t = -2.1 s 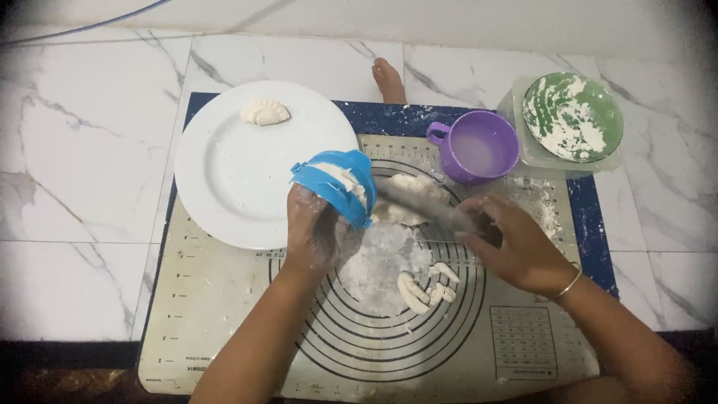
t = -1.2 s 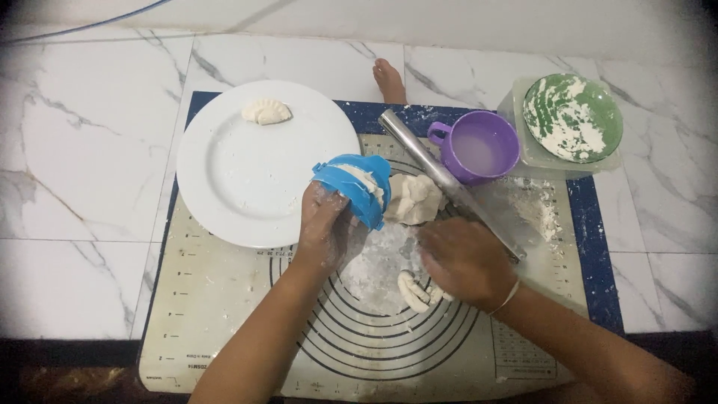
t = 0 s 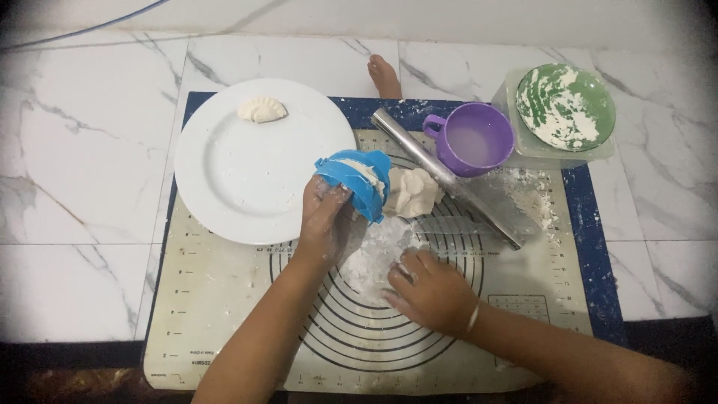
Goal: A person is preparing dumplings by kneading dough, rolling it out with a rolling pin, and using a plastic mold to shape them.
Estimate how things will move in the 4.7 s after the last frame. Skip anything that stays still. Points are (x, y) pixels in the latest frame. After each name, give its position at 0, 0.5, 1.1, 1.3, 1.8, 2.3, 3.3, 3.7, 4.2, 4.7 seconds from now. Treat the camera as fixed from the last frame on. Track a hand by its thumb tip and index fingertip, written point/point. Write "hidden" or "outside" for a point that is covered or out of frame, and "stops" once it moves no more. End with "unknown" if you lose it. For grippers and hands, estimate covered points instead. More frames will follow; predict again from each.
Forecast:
blue plastic dumpling mold: (358, 183) (362, 188) (364, 186) (361, 187) (367, 183) (408, 218) (411, 220) (407, 218) (390, 211) (413, 232)
bunch of dough scraps: (405, 274) hidden hidden hidden (410, 277) (426, 276) stops
crimped dumpling: (361, 173) (366, 178) (370, 176) (367, 177) (374, 174) (412, 214) (416, 209) (416, 210) (395, 211) (419, 229)
left hand: (345, 190)/(348, 175) (352, 196)/(352, 190) (360, 190)/(356, 186) (355, 188)/(351, 186) (360, 186)/(356, 181) (394, 228)/(403, 207) (401, 217)/(409, 206) (405, 208)/(393, 215) (380, 203)/(372, 207) (402, 243)/(414, 224)
right hand: (385, 290)/(394, 269) (377, 279)/(390, 274) (374, 277)/(386, 271) (393, 272)/(406, 266) (426, 291)/(395, 261) (455, 252)/(449, 207) (424, 258)/(428, 224) (430, 245)/(426, 233) (429, 267)/(420, 261) (414, 282)/(441, 205)

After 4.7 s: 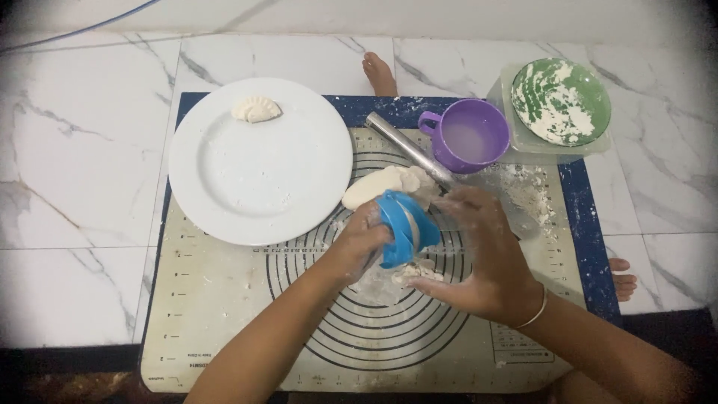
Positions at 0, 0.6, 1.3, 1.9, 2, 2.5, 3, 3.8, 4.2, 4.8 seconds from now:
blue plastic dumpling mold: (406, 228) (414, 233) (401, 219) (399, 215) (397, 216) (394, 216) (379, 203) (382, 204) (413, 220) (433, 203)
crimped dumpling: (412, 226) (425, 231) (414, 213) (409, 208) (407, 208) (404, 211) (387, 198) (390, 198) (419, 218) (434, 206)
left hand: (395, 239)/(407, 220) (402, 240)/(418, 213) (394, 222)/(404, 203) (392, 209)/(391, 206) (389, 208)/(389, 207) (386, 206)/(380, 207) (371, 198)/(358, 200) (372, 200)/(365, 201) (400, 234)/(407, 218) (431, 230)/(423, 221)
right hand: (407, 279)/(433, 200) (406, 281)/(415, 211) (403, 266)/(417, 212) (399, 249)/(412, 222) (399, 249)/(411, 223) (424, 247)/(424, 234) (421, 257)/(410, 252) (435, 254)/(421, 243) (450, 224)/(441, 214) (447, 223)/(453, 217)

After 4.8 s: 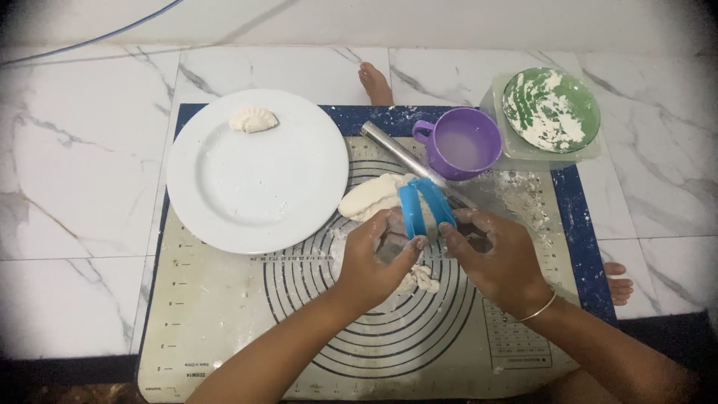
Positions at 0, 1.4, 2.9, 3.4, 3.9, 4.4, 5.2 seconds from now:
blue plastic dumpling mold: (425, 209) (413, 215) (427, 224) stops
crimped dumpling: (426, 212) (432, 209) (448, 216) (450, 217) (448, 213) (448, 218) (446, 212)
left hand: (424, 235)/(415, 227) (410, 234)/(405, 229) (428, 256)/(418, 242) (429, 257)/(417, 243) (429, 255)/(418, 238) (433, 259)/(420, 238) (427, 253)/(414, 236)
right hand: (440, 228)/(447, 223) (439, 224)/(445, 189) (433, 237)/(456, 203) (429, 239)/(454, 210) (432, 235)/(451, 176) (436, 236)/(449, 194) (428, 237)/(445, 193)

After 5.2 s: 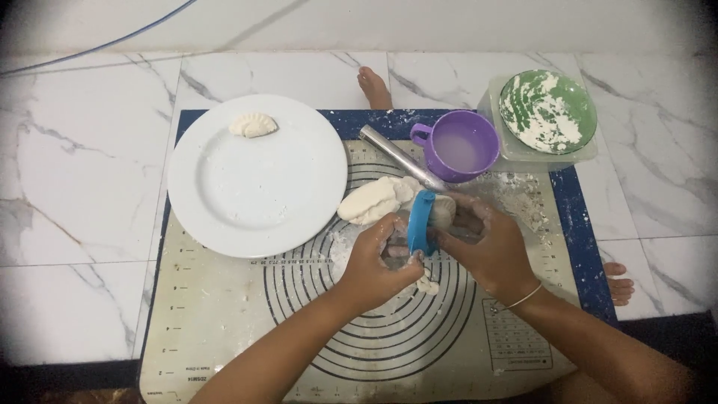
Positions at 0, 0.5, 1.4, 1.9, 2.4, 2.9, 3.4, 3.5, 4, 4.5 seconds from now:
blue plastic dumpling mold: (422, 221) (423, 209) (314, 184) (329, 206) (339, 200) (350, 194) (404, 225) (403, 225) (400, 223) (397, 223)
crimped dumpling: (443, 212) (449, 219) (382, 198) (255, 151) (245, 150) (253, 146) stops
left hand: (425, 253)/(412, 236) (416, 242)/(404, 229) (333, 220)/(309, 214) (334, 248)/(315, 238) (344, 238)/(335, 222) (317, 206)/(327, 198) (373, 207)/(392, 216) (374, 206)/(397, 210) (361, 206)/(389, 203) (359, 208)/(390, 199)
right hand: (426, 238)/(442, 193) (433, 236)/(462, 207) (379, 207)/(393, 183) (255, 162)/(257, 132) (252, 155)/(251, 134) (400, 198)/(397, 172) (416, 259)/(420, 202) (415, 259)/(413, 209) (418, 257)/(413, 239) (417, 251)/(408, 250)

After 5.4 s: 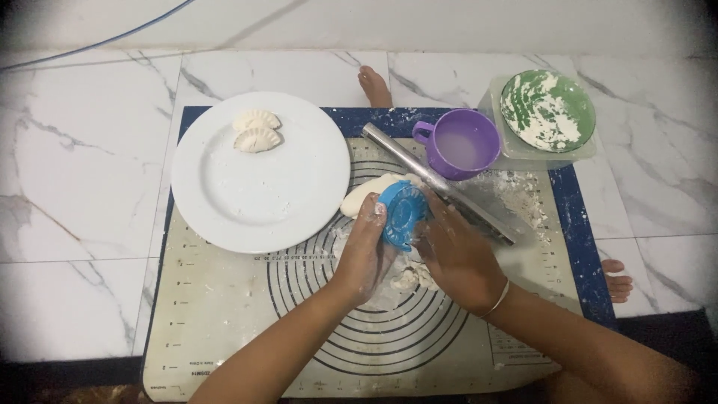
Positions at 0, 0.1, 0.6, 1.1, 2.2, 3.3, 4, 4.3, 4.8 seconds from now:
blue plastic dumpling mold: (402, 214) (405, 215) (375, 190) stops
bunch of dough scraps: (414, 277) (414, 277) (414, 277) (414, 277) (414, 277) (380, 283) (393, 282) (399, 281) (409, 280)
left hand: (379, 204)/(396, 197) (383, 203)/(398, 194) (340, 184)/(360, 188) (347, 186)/(369, 177) (354, 184)/(376, 182) (345, 183)/(364, 175) (351, 178)/(361, 167) stops
right hand: (414, 236)/(422, 228) (415, 238)/(421, 227) (421, 260)/(421, 242) (441, 253)/(440, 241) (433, 351)/(437, 251) (360, 317)/(373, 258) (378, 288)/(367, 273) (378, 286)/(370, 273) (396, 304)/(392, 256)

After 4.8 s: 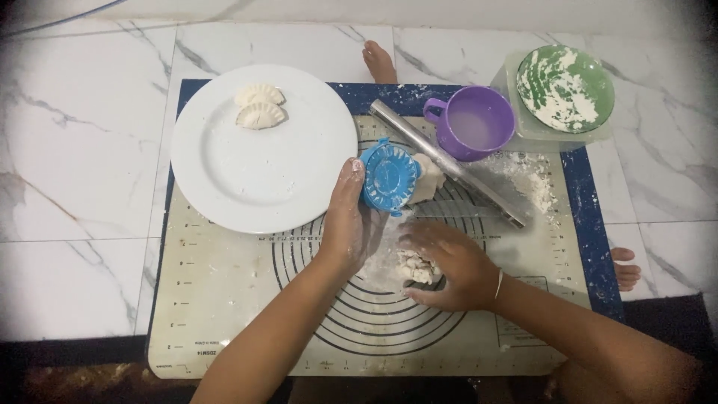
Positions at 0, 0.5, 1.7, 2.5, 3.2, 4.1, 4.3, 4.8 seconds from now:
blue plastic dumpling mold: (389, 176) (394, 177) (354, 153) (349, 154) (347, 157) (268, 217) (255, 252) (262, 244)
left hand: (358, 159)/(367, 151) (364, 156)/(366, 148) (317, 140)/(337, 129) (309, 136)/(324, 127) (308, 142)/(330, 136) (251, 189)/(258, 199) (229, 228)/(232, 234) (266, 228)/(250, 206)
right hand: (404, 292)/(400, 243) (388, 265)/(403, 247) (387, 221)/(405, 236) (400, 292)/(393, 242) (378, 254)/(391, 248) (439, 218)/(445, 195) (441, 215)/(450, 185) (403, 224)/(399, 165)

